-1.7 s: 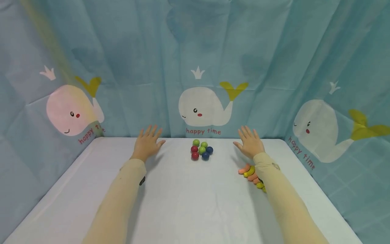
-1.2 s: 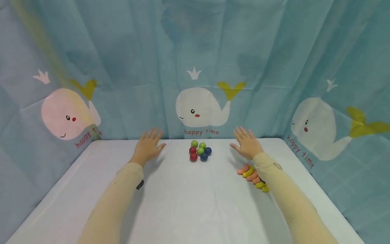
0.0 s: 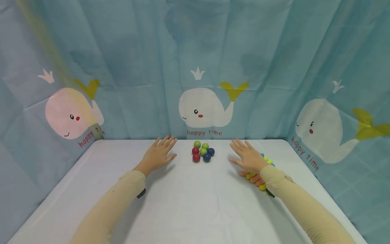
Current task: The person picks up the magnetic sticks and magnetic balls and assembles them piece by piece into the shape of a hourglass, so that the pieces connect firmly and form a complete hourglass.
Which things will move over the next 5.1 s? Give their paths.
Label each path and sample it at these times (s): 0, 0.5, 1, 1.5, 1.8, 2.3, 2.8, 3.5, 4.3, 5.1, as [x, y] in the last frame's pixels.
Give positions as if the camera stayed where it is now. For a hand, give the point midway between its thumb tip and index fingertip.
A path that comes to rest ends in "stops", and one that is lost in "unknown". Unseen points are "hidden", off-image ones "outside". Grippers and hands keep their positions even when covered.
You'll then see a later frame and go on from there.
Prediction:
red magnetic ball: [196, 158] [196, 158] [196, 158] [196, 158] [196, 158] [196, 158] [196, 158] [197, 158] [190, 165] [186, 167]
pink curved magnetic stick: [243, 173] [243, 173] [243, 173] [243, 173] [243, 173] [243, 173] [246, 172] [241, 170] [231, 167] [210, 168]
left hand: [171, 148] [175, 154] [184, 160] [186, 155] [188, 154] [189, 154] [191, 155] [192, 158] [185, 165] [181, 167]
right hand: [227, 153] [220, 164] [225, 167] [238, 162] [245, 161] [247, 166] [245, 168] [241, 168] [231, 169] [210, 168]

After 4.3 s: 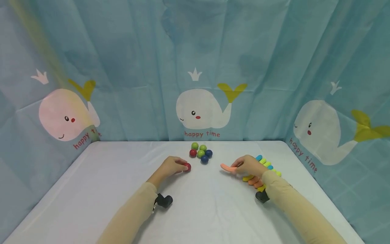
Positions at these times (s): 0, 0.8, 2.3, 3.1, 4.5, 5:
pink curved magnetic stick: [229, 169] [208, 171] [198, 171] stops
right hand: [229, 171] [208, 170] [200, 169] stops

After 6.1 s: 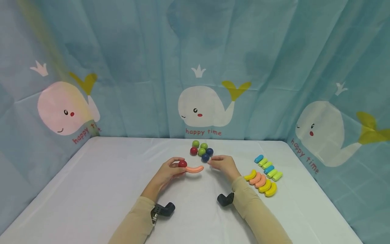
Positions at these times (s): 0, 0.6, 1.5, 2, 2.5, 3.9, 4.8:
dark blue magnetic ball: [205, 158] [205, 158] [206, 164] [204, 167] [204, 169] [204, 172] [204, 172]
right hand: [206, 161] [204, 158] [203, 165] [201, 168] [201, 170] [234, 161] [249, 172]

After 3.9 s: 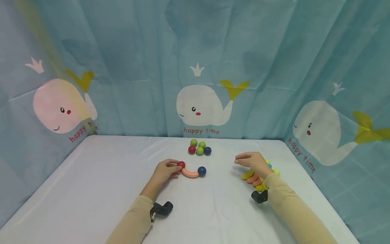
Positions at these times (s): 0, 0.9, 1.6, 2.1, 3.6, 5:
pink curved magnetic stick: [190, 174] [190, 174] [190, 174] [190, 174] [189, 174] [179, 171]
dark blue magnetic ball: [202, 171] [202, 171] [202, 171] [202, 171] [202, 171] [188, 175]
yellow curved magnetic stick: [248, 175] [248, 175] [243, 175] [226, 169] [212, 166] [200, 176]
right hand: [232, 160] [246, 171] [244, 176] [226, 168] [211, 161] [202, 173]

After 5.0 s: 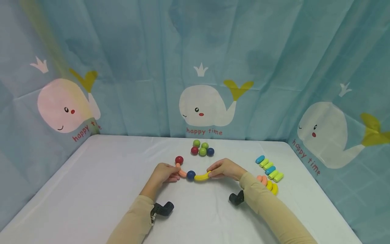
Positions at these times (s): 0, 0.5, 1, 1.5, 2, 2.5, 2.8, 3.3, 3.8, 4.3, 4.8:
dark blue magnetic ball: [210, 152] [210, 152] [210, 152] [210, 152] [210, 152] [215, 161] [215, 168] [214, 172] stops
left hand: [175, 171] [181, 166] [192, 178] [192, 180] [191, 181] [191, 180] [192, 180] [192, 180] [197, 184] stops
right hand: [204, 174] [204, 174] [204, 172] [213, 153] [208, 150] [211, 160] [212, 168] [211, 171] stops

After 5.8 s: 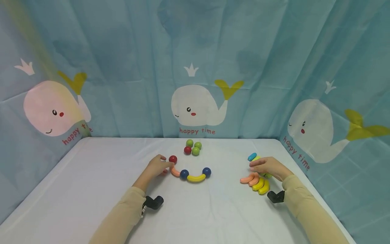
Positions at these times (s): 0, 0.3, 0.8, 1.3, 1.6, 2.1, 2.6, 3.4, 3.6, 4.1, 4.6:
red magnetic ball: [173, 159] [173, 159] [173, 159] [174, 159] [174, 159] [174, 159] [175, 159] [175, 160] [178, 160] [185, 162] [189, 163]
dark blue magnetic ball: [184, 174] [184, 174] [184, 174] [184, 174] [184, 174] [184, 174] [184, 174] [183, 177] [182, 179] [180, 182] [179, 183]
yellow curved magnetic stick: [196, 179] [196, 179] [196, 179] [196, 179] [196, 179] [196, 179] [196, 179] [196, 181] [195, 182] [193, 187] [192, 189]
dark blue magnetic ball: [207, 172] [207, 172] [207, 172] [207, 172] [207, 172] [207, 172] [207, 172] [205, 172] [203, 173] [203, 177] [204, 180]
pink curved magnetic stick: [247, 179] [247, 179] [243, 177] [237, 164] [225, 164] [219, 163] [216, 164] [212, 163] [209, 163] [202, 165] [200, 167]
left hand: [164, 163] [165, 164] [166, 165] [166, 166] [167, 166] [167, 166] [168, 166] [170, 169] [171, 168] [176, 168] [180, 168]
right hand: [247, 168] [247, 172] [244, 177] [236, 170] [225, 164] [220, 159] [215, 158] [209, 162] [206, 163] [200, 166] [197, 168]

